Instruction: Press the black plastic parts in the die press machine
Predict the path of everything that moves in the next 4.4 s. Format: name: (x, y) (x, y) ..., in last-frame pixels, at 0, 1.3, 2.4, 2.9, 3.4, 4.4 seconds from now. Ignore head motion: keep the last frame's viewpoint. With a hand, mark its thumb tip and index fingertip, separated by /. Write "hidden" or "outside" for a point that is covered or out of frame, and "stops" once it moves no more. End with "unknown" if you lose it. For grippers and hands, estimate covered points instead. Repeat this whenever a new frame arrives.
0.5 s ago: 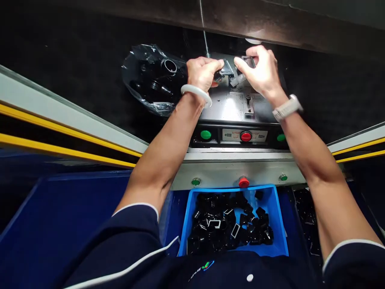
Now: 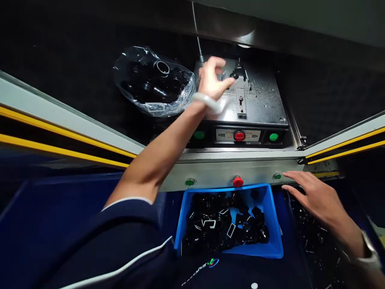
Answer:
black plastic frame part: hidden hidden (246, 197) (249, 198) (244, 189) hidden
right hand: (286, 185)/(285, 174) (257, 221)/(254, 222) (263, 201)/(260, 199) (261, 210)/(249, 205) (257, 195)/(245, 194) (293, 177)/(296, 162)

